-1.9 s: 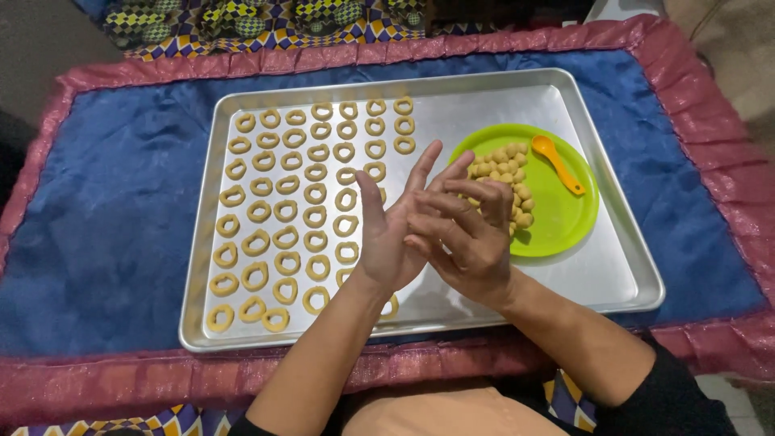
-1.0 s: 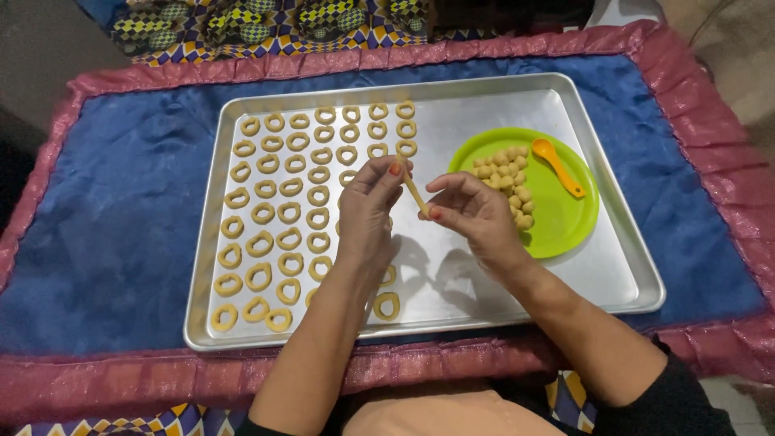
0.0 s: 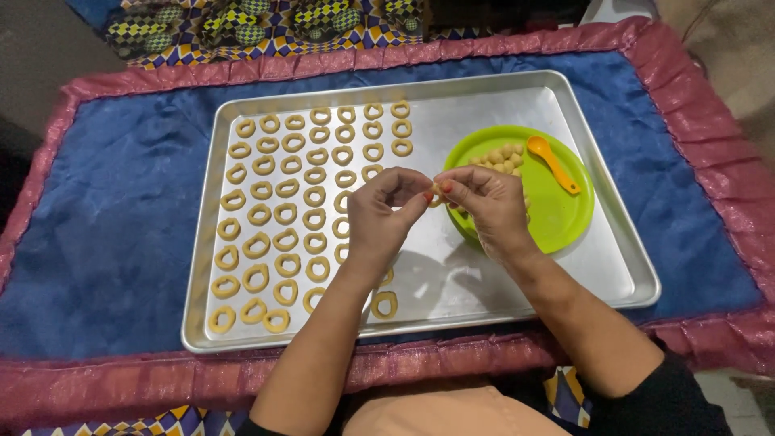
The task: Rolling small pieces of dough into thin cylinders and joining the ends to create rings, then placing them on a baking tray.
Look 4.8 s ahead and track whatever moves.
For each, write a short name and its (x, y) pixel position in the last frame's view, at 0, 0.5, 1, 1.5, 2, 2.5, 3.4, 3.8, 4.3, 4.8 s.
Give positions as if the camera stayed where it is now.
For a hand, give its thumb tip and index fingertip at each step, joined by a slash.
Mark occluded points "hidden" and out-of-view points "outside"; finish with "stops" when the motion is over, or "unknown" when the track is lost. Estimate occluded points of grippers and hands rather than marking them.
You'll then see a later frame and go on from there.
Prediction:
dough piece shaped into a ring: (436, 196) (412, 166) (401, 170) (404, 174) (404, 174) hidden hidden hidden hidden hidden
dough piece shaped into a ring: hidden hidden hidden hidden hidden (471, 144) (422, 183) (396, 204) hidden hidden
left hand: (430, 197)/(429, 187) (404, 169)/(404, 149) (395, 171)/(394, 159) (388, 139)/(380, 116) (369, 145)/(360, 124) (361, 141)/(387, 125) (296, 165)/(382, 111) (305, 164)/(391, 114) stops
right hand: (441, 183)/(440, 177) (415, 160)/(415, 152) (403, 168)/(407, 162) (450, 141)/(446, 146) (473, 181)/(474, 180) (468, 149)/(470, 135) (374, 306)/(368, 209) (377, 263)/(392, 176) (368, 289)/(366, 199) (376, 318)/(358, 233)

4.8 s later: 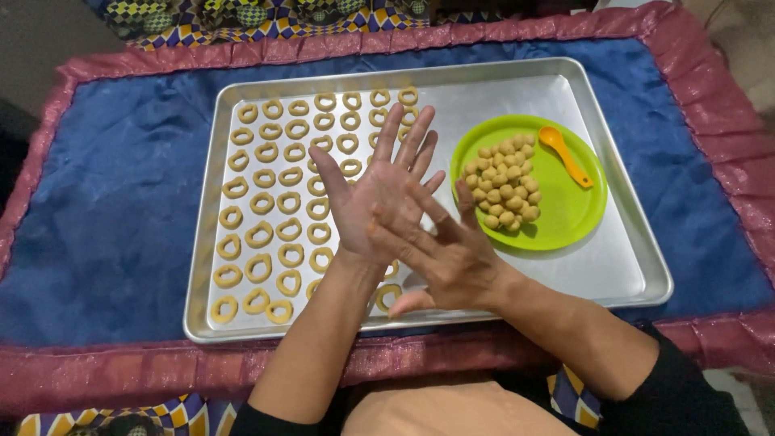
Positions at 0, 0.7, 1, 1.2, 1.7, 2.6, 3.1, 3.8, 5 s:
left hand: (310, 156)/(401, 104) (316, 158)/(405, 108) (316, 156)/(404, 108) (315, 154)/(404, 105) (312, 152)/(402, 109) (316, 152)/(405, 107) (321, 151)/(416, 115) stops
right hand: (384, 315)/(367, 228) (379, 272)/(385, 188) (381, 276)/(381, 190) (381, 307)/(365, 223) (385, 323)/(362, 240) (376, 294)/(371, 204) (399, 255)/(414, 156) (385, 288)/(381, 191) (387, 273)/(383, 187)

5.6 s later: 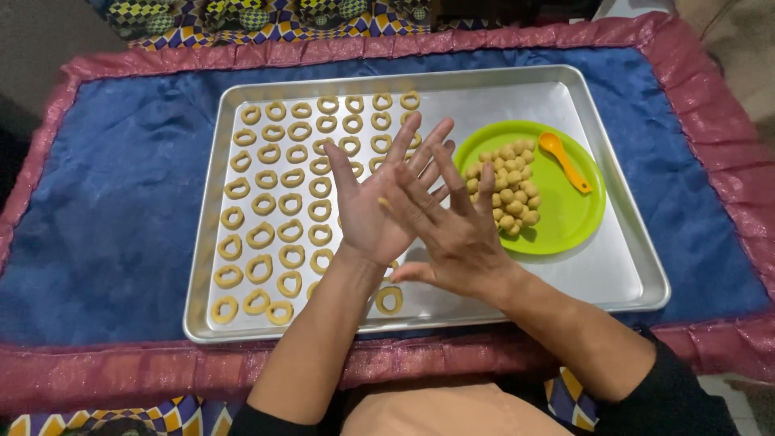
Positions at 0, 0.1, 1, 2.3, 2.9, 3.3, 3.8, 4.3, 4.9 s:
dough piece shaped into a ring: (384, 202) (399, 207) (389, 199) (434, 169) (437, 170) (444, 191) (444, 193) (419, 191) (420, 196)
left hand: (322, 149)/(417, 114) (324, 150)/(421, 117) (326, 150)/(420, 117) (432, 160)/(430, 154) (401, 149)/(395, 143) (432, 175)/(433, 166) (440, 186)/(443, 175) (410, 193)/(405, 169) (407, 181)/(403, 171)
right hand: (384, 276)/(381, 190) (386, 274)/(388, 185) (386, 278)/(385, 187) (452, 175)/(439, 156) (465, 174)/(455, 161) (457, 175)/(458, 160) (440, 179)/(443, 168) (422, 181)/(423, 178) (422, 178)/(426, 181)

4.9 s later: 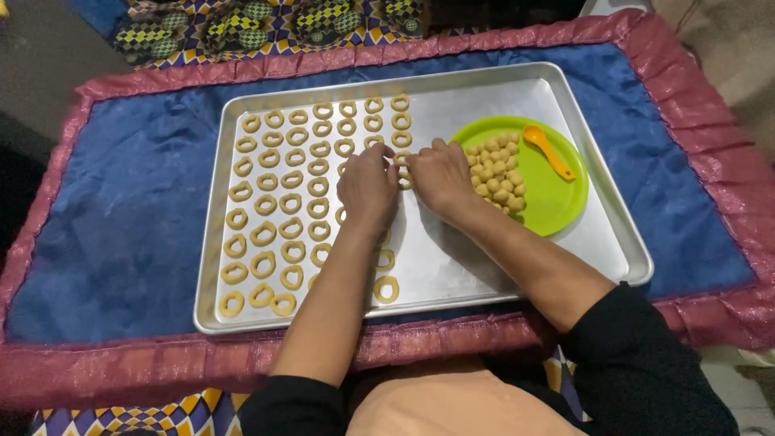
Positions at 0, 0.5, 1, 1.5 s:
left hand: (394, 168)/(390, 160) (377, 138)/(372, 120) (295, 138)/(364, 98) (300, 144)/(381, 98)
right hand: (409, 167)/(414, 170) (490, 140)/(492, 141) (369, 250)/(361, 181) (381, 289)/(356, 206)

